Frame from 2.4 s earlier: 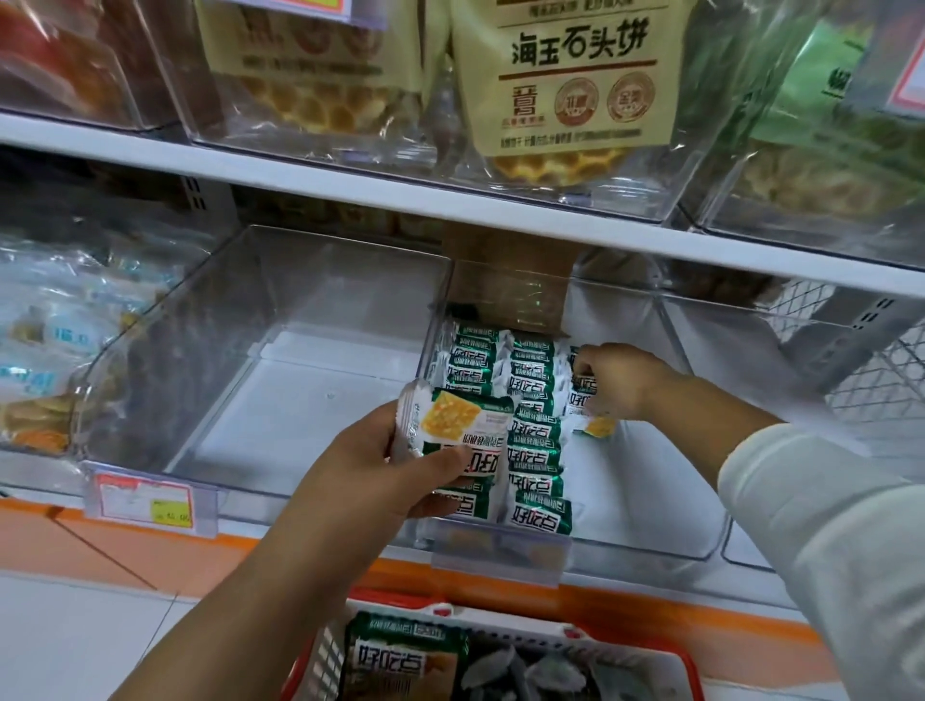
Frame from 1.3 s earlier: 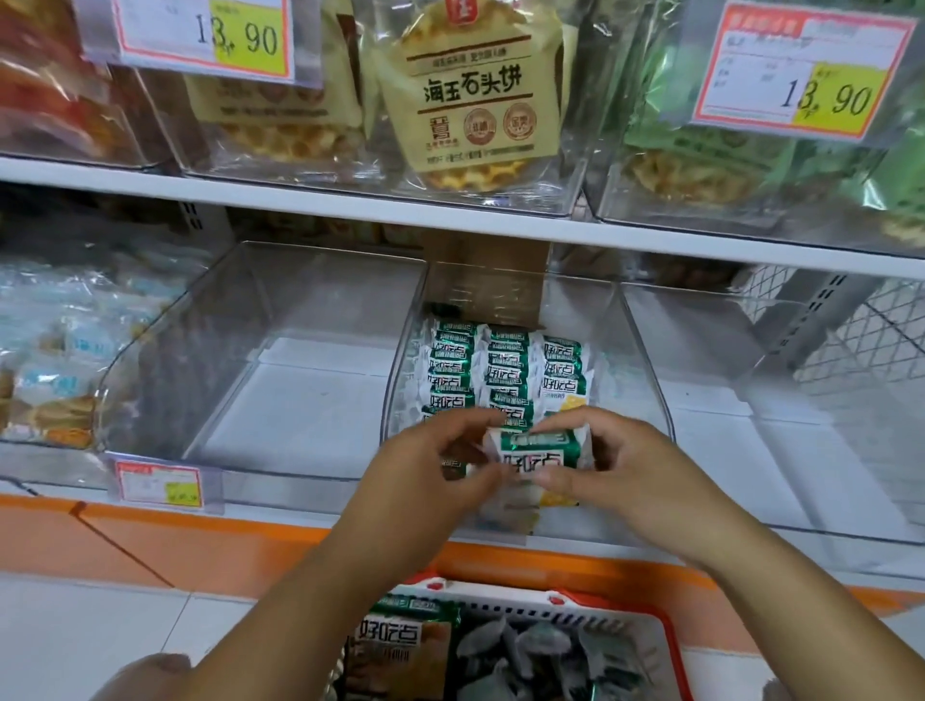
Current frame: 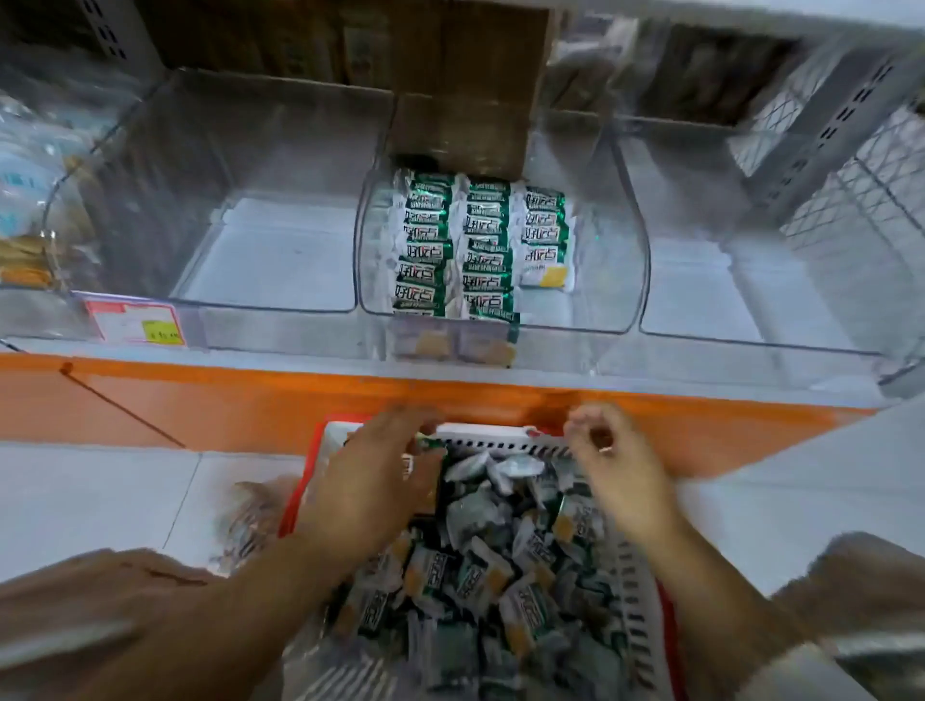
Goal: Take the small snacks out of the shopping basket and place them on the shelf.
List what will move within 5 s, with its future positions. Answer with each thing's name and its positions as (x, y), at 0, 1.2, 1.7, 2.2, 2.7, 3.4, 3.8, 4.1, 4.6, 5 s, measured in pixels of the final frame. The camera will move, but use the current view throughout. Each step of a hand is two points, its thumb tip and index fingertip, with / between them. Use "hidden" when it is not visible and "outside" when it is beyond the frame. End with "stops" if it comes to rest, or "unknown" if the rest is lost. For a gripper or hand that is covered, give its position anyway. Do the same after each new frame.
small green-white cracker packet: hidden (557, 528) (545, 517) (624, 332) (549, 259) (549, 274) (550, 282) stops
small green-white cracker packet: hidden (463, 551) (487, 501) (487, 318) (377, 209) (467, 270) (554, 217) (549, 296) stops
small green-white cracker packet: hidden hidden hidden (422, 286) (317, 205) (415, 260) (404, 256) (391, 260) (444, 280) (499, 287)
left hand: (436, 446)/(446, 414) (472, 561)/(460, 541) (504, 463)/(472, 458) (472, 299)/(468, 299) (357, 192)/(357, 201) (460, 256)/(451, 247) (411, 256)/(408, 243) (394, 249)/(391, 244) (437, 283)/(452, 264) (487, 306)/(470, 265)
right hand: (567, 424)/(564, 420) (534, 534)/(554, 513) (525, 513)/(538, 465) (594, 330)/(597, 290) (553, 262)/(539, 233) (474, 277)/(471, 258) (559, 233)/(560, 205) (546, 296)/(537, 272) (482, 255)/(472, 234) (503, 313)/(506, 266)

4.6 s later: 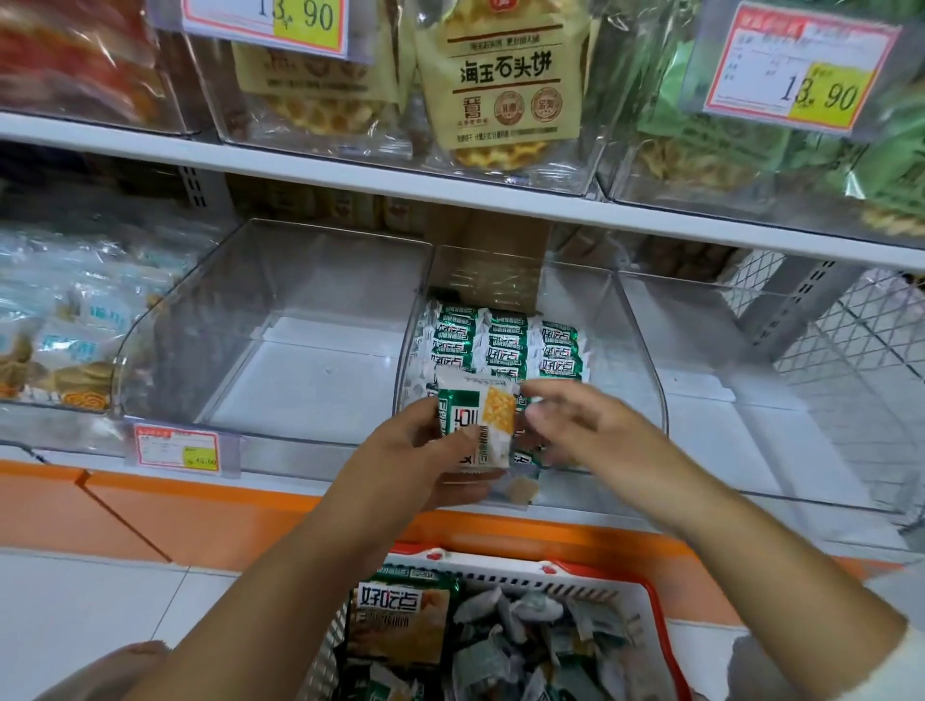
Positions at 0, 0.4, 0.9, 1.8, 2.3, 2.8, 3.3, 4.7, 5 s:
small green-white cracker packet: (477, 421) (528, 428) (593, 390) (570, 454) stops
small green-white cracker packet: hidden hidden hidden hidden hidden outside (552, 645) (577, 473) (571, 480)
small green-white cracker packet: hidden hidden hidden hidden hidden (491, 661) (500, 625) (403, 453) (419, 457)
left hand: (475, 429)/(488, 410) (521, 454)/(504, 410) (443, 402)/(421, 337) (389, 451)/(382, 400) outside/(434, 665) (501, 697)/(476, 627) (539, 661)/(509, 617) (422, 454)/(406, 442) (434, 463)/(423, 439)
right hand: (521, 411)/(510, 388) (535, 459)/(537, 413) (587, 374)/(582, 356) (562, 397)/(556, 379) outside outside (549, 632)/(572, 597) (589, 460)/(572, 448) (585, 452)/(567, 453)

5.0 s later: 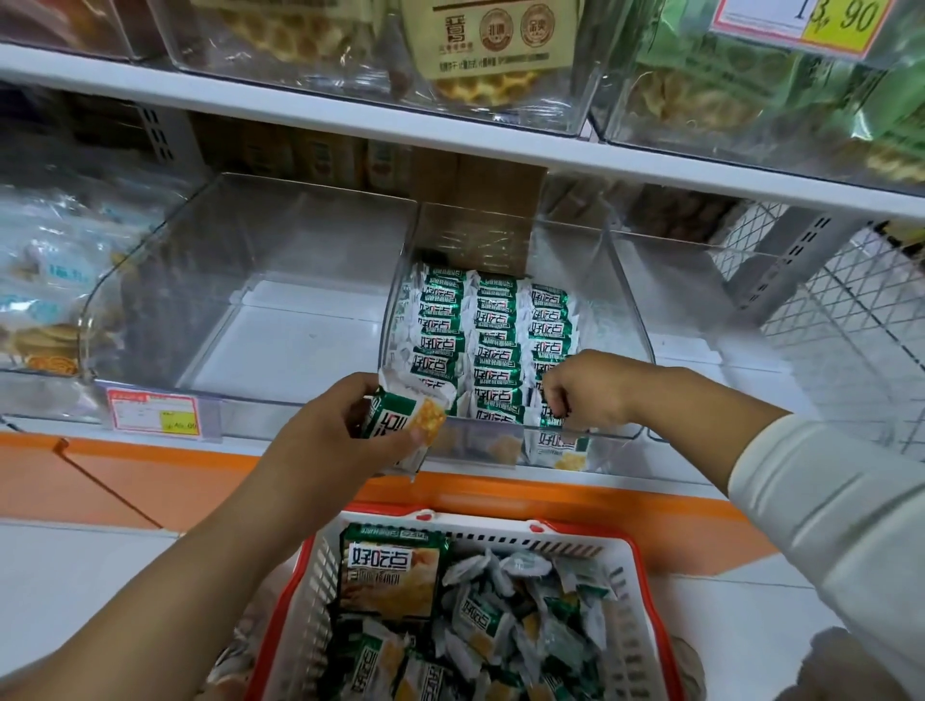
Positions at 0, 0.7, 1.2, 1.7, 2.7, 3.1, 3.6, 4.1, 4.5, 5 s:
small green-white cracker packet: (406, 419) (484, 378) (462, 255) (455, 258) stops
small green-white cracker packet: hidden hidden hidden hidden hidden (546, 609) (538, 607) (559, 599) (565, 502) (473, 286)
small green-white cracker packet: hidden hidden hidden hidden hidden hidden (455, 590) (502, 584) (479, 465) (352, 298)
small green-white cracker packet: hidden hidden hidden hidden hidden hidden hidden (461, 571) (425, 429) (286, 279)
left hand: (421, 423)/(409, 400) (422, 369)/(411, 320) (391, 355)/(392, 311) (392, 360)/(385, 316) (476, 617)/(478, 562) (463, 570)/(467, 553) (468, 596)/(463, 607) (541, 614)/(491, 554) (506, 482)/(467, 404) (356, 304)/(339, 273)
right hand: (573, 414)/(556, 415) (481, 383)/(486, 349) (451, 258)/(469, 233) (448, 259)/(486, 228) (531, 603)/(574, 567) (522, 622)/(559, 577) (515, 637)/(541, 600) (511, 637)/(528, 563) (566, 529)/(580, 494) (468, 298)/(474, 265)

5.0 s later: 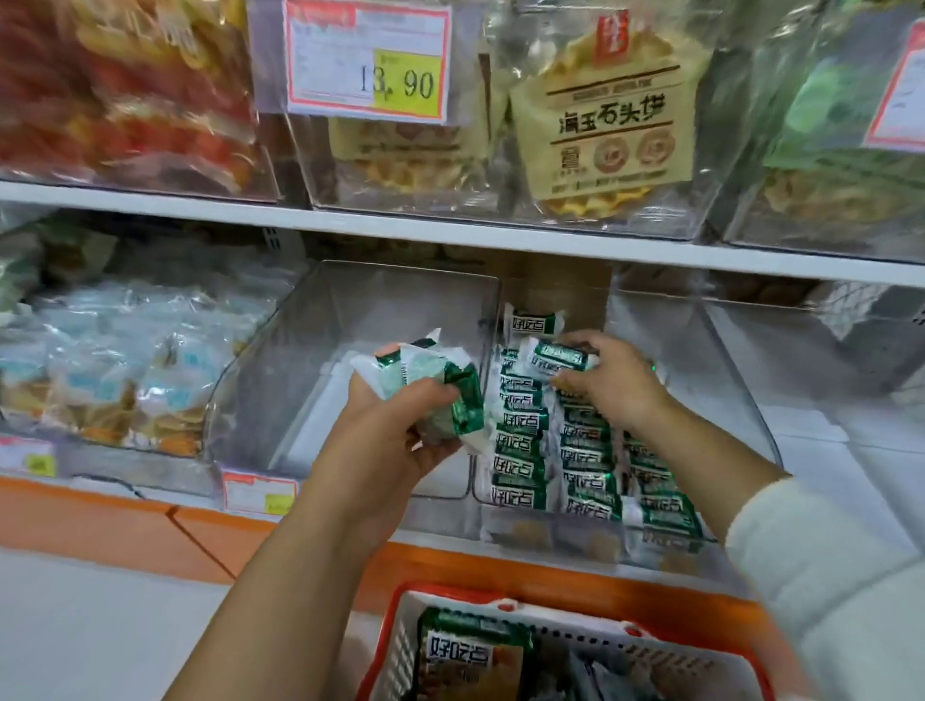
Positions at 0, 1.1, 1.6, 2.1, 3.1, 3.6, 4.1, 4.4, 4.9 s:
small green-white cracker packet: (556, 361) (531, 342) stops
small green-white cracker packet: (448, 390) (550, 413) (627, 486) (622, 472) (627, 456) (594, 426) (526, 365) stops
small green-white cracker packet: (387, 374) (483, 400) (547, 436) (526, 419) (531, 425) (491, 411) (388, 378) (404, 389) (439, 396)
left hand: (453, 398)/(435, 365) (573, 436)/(526, 371) (589, 471)/(576, 408) (550, 414)/(555, 395) (583, 446)/(551, 395) (533, 427)/(511, 386) (405, 383)/(401, 357) (411, 391)/(418, 366) (446, 393)/(456, 377)
right hand: (553, 375)/(557, 341) (576, 453)/(604, 376) (657, 466)/(664, 427) (637, 467)/(630, 453) (599, 484)/(609, 448) (606, 439)/(604, 411) (525, 361)/(536, 336) (525, 358)/(555, 339) (533, 346)/(559, 323)

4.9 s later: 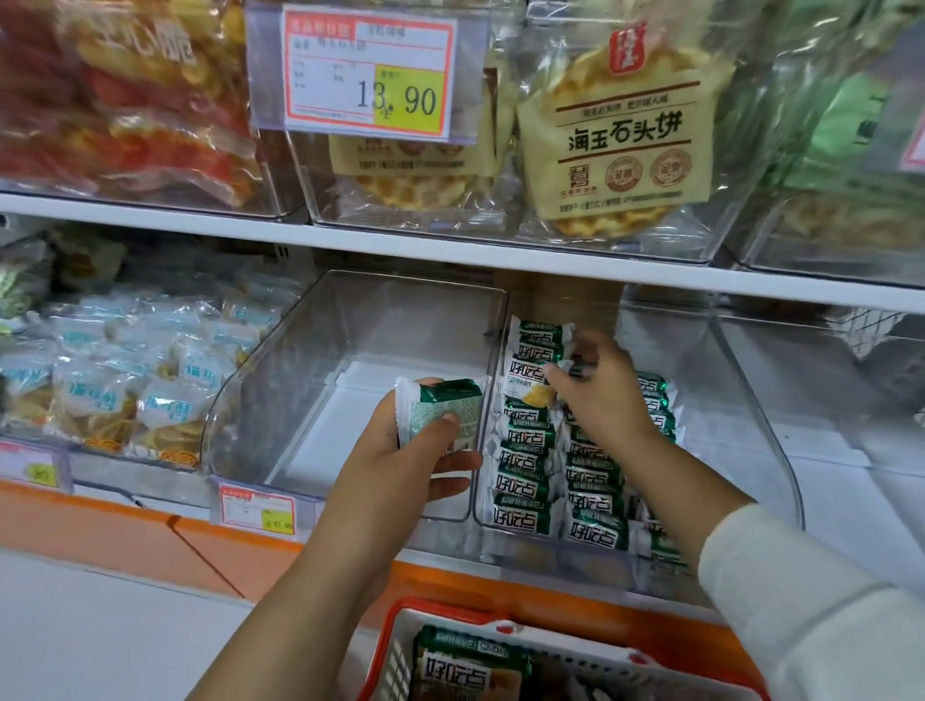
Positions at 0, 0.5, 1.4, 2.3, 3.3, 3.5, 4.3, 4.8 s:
small green-white cracker packet: (441, 415) (599, 532) (589, 446) (528, 394) stops
small green-white cracker packet: hidden hidden hidden hidden outside outside outside (765, 639)
small green-white cracker packet: hidden hidden hidden hidden outside outside outside (614, 519)
small green-white cracker packet: hidden hidden hidden hidden hidden hidden (566, 662) (545, 479)
left hand: (448, 414)/(459, 397) (612, 499)/(603, 477) (480, 437)/(469, 388) (509, 496)/(509, 448) outside outside outside/(560, 642) (602, 517)/(567, 479)
right hand: (540, 363)/(568, 339) (600, 584)/(597, 503) (593, 457)/(608, 425) (638, 440)/(647, 407) outside outside outside/(658, 663) (748, 641)/(721, 573)

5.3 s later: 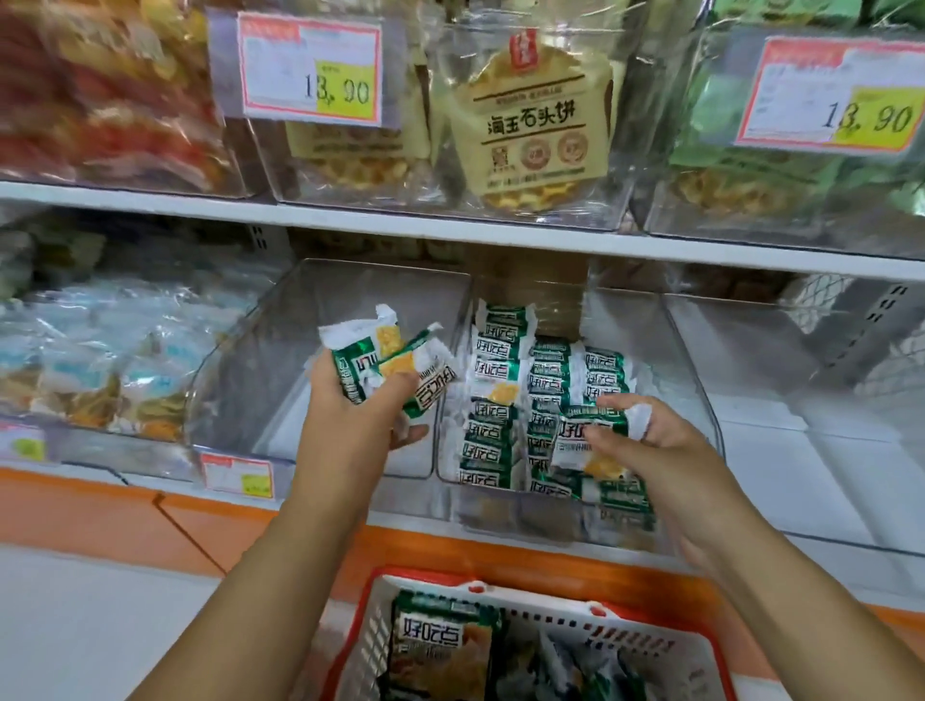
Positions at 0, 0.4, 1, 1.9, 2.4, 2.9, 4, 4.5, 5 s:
small green-white cracker packet: (597, 438) (487, 394) stops
small green-white cracker packet: (419, 374) (391, 378) (443, 397) (549, 368) (484, 422) hidden (488, 408) stops
small green-white cracker packet: (363, 353) (339, 358) (392, 373) (379, 368) (388, 382) (488, 426) (486, 440) stops
left hand: (408, 374)/(384, 349) (382, 376)/(358, 351) (433, 395)/(417, 380) (406, 376)/(402, 357) (403, 391)/(405, 370) (487, 419)/(511, 424) (440, 440)/(449, 394) (468, 559)/(480, 526) outside
right hand: (580, 432)/(585, 403) (478, 392)/(492, 366) (495, 351)/(510, 331) (548, 371)/(550, 347) (483, 419)/(493, 390) (488, 498)/(490, 413) (490, 439)/(521, 432) (593, 518)/(594, 510) outside

